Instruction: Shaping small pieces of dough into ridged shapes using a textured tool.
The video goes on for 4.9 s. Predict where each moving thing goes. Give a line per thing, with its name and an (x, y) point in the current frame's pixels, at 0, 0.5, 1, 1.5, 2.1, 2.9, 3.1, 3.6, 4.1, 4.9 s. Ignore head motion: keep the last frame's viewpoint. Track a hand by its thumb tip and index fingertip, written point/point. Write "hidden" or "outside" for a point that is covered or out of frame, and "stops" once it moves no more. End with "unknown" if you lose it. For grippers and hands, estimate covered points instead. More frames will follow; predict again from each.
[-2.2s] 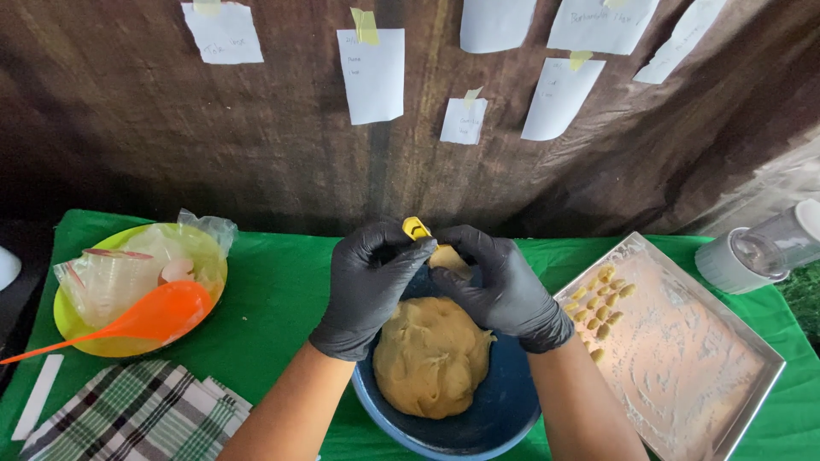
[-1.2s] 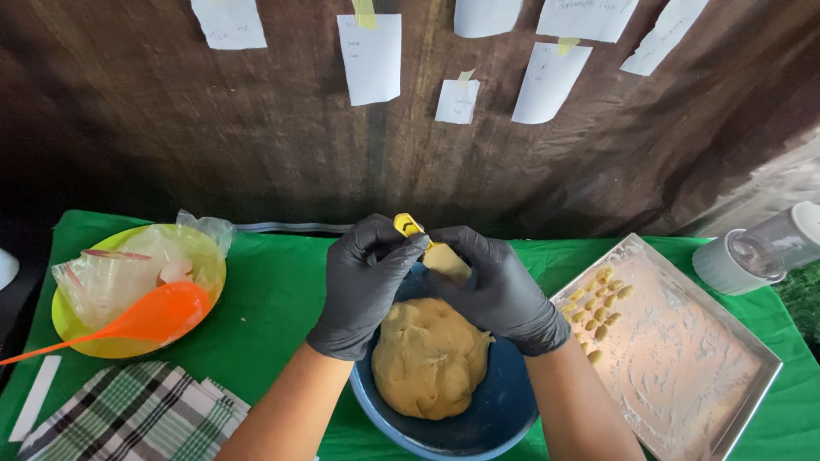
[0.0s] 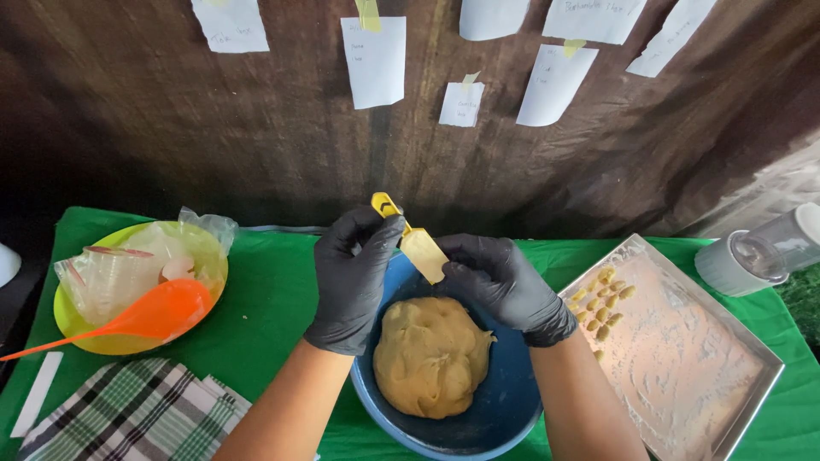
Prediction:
yellow ridged plastic paddle: (406, 232) (401, 230) (407, 231) (406, 231) (404, 230) (432, 249) (436, 253) (418, 242) (411, 249) (412, 255)
small piece of dough: (425, 256) (422, 254) (431, 251) (429, 253) (426, 253) (443, 274) (446, 283) (431, 270) (418, 280) (415, 290)
left hand: (403, 223)/(391, 223) (400, 212)/(389, 213) (399, 220)/(389, 224) (396, 222)/(388, 225) (394, 217)/(387, 224) (430, 243)/(418, 234) (440, 249)/(425, 242) (416, 227)/(409, 235) (413, 225)/(406, 236) (414, 232)/(405, 236)
right hand: (440, 265)/(421, 251) (435, 269)/(421, 247) (428, 281)/(423, 247) (428, 279)/(421, 241) (436, 270)/(424, 244) (449, 256)/(437, 247) (443, 258)/(439, 255) (455, 240)/(444, 227) (433, 269)/(415, 248) (432, 272)/(412, 257)

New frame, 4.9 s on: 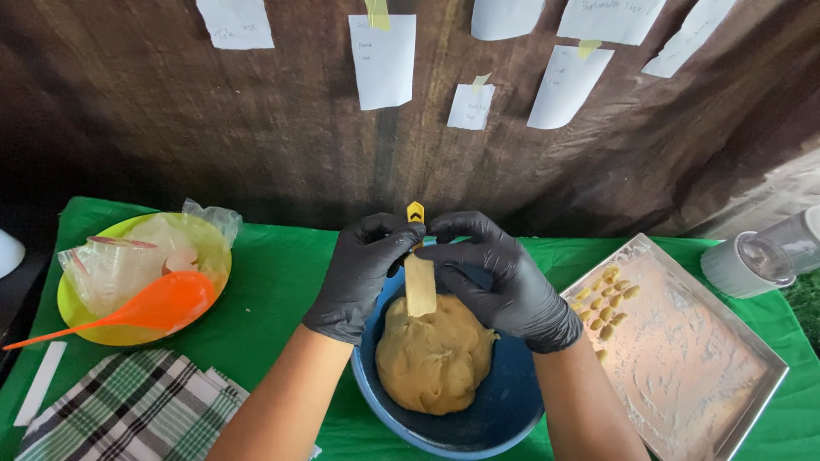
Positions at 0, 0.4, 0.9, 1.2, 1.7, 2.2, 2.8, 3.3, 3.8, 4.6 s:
right hand: (439, 267)/(419, 251) (438, 266)/(414, 255) (439, 268)/(414, 252) (437, 276)/(416, 265) (438, 273)/(409, 256) (443, 265)/(417, 244) (434, 283)/(409, 263) (445, 273)/(421, 247) (436, 279)/(409, 257) (439, 284)/(408, 254)

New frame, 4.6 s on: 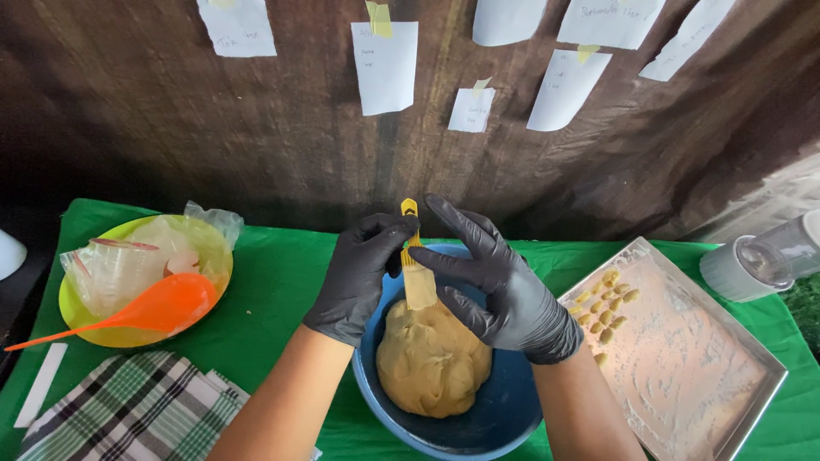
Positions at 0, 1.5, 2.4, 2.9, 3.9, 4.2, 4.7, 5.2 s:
yellow ridged plastic paddle: (413, 250) (407, 242) (405, 240) (409, 241) (397, 236) (398, 236) (401, 241) (403, 244)
small piece of dough: (420, 287) (417, 283) (418, 281) (419, 285) (439, 282) (571, 247) (655, 342) (627, 357)
left hand: (413, 221)/(411, 234) (402, 213)/(394, 225) (399, 212)/(392, 225) (402, 214)/(391, 227) (390, 205)/(384, 208) (399, 209)/(390, 210) (403, 212)/(390, 212) (405, 213)/(391, 213)
right hand: (440, 287)/(409, 256) (438, 286)/(409, 260) (435, 280)/(417, 257) (426, 281)/(416, 275) (437, 289)/(437, 273) (565, 264)/(584, 237) (655, 352)/(658, 331) (629, 355)/(631, 339)

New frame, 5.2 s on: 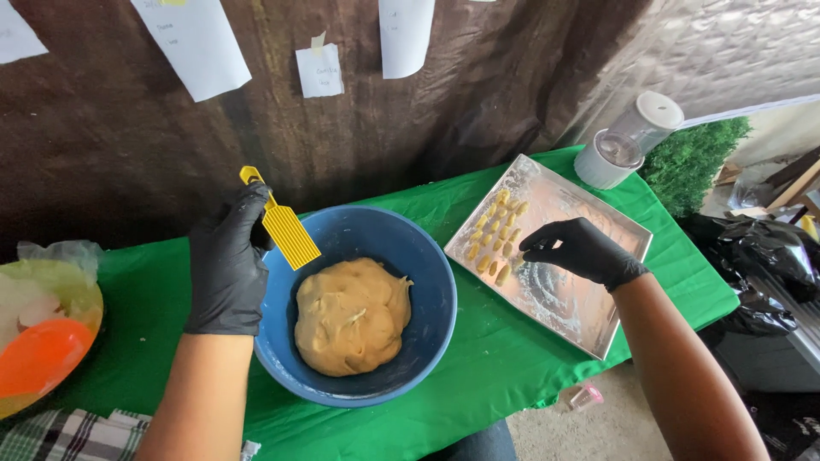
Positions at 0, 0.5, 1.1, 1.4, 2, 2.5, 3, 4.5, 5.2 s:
yellow ridged plastic paddle: (279, 220) (280, 220) (296, 220) (303, 218) (280, 196) stops
left hand: (269, 188)/(257, 192) (270, 188)/(260, 191) (280, 195)/(273, 200) (286, 195)/(280, 201) (297, 193)/(292, 198) (302, 194)/(298, 190) stops
right hand: (523, 260)/(522, 246) (524, 256)/(523, 243) (507, 215)/(497, 203) (369, 259)/(360, 243) (327, 277)/(324, 257) (346, 323)/(347, 315) (349, 319)/(341, 316) (347, 319)/(342, 319) (353, 315)/(347, 311)

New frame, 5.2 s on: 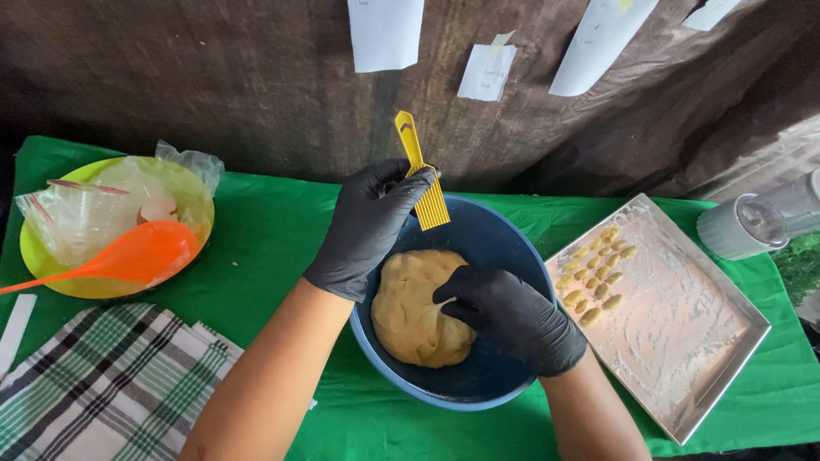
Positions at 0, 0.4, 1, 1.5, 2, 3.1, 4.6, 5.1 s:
yellow ridged plastic paddle: (420, 170) (420, 170) (421, 171) (420, 169) (419, 168) (429, 230) (440, 239) (440, 239)
left hand: (441, 174)/(435, 168) (441, 175)/(435, 170) (444, 177)/(436, 169) (442, 179)/(436, 163) (440, 173)/(432, 167) (415, 231)/(420, 231) (441, 305)/(468, 235) (450, 306)/(473, 243)

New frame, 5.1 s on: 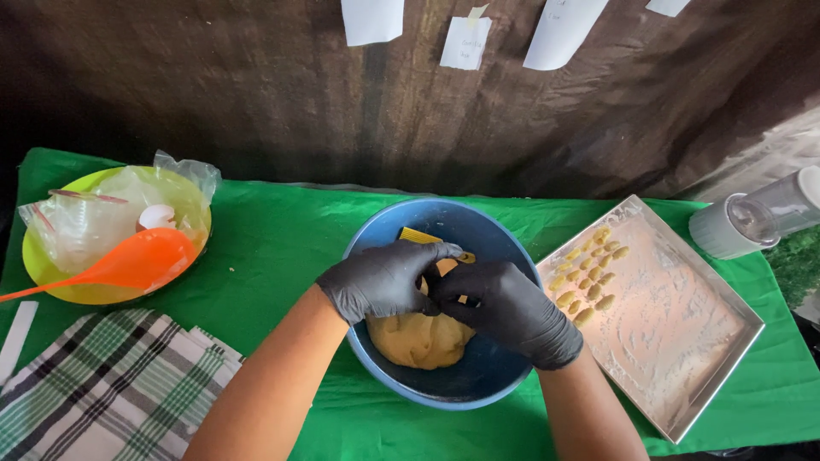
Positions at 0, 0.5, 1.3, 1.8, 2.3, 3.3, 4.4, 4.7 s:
yellow ridged plastic paddle: (430, 241) (430, 241) (430, 241) (430, 241) (430, 241) (429, 243) (438, 232) (442, 184)
small piece of dough: (466, 300) (472, 302) (457, 255) (471, 252) (463, 261) hidden (457, 223) hidden
left hand: (441, 307)/(464, 245) (437, 308)/(459, 250) (460, 283)/(469, 267) (462, 245)/(467, 242) (438, 193)/(447, 201) (431, 190)/(439, 179) (424, 190)/(433, 169) (434, 204)/(442, 178)
right hand: (437, 301)/(436, 306) (441, 295)/(432, 292) (462, 260)/(465, 248) (461, 255)/(470, 236) (449, 273)/(458, 250) (431, 244)/(429, 229) (449, 230)/(446, 218) (448, 191)/(453, 172)

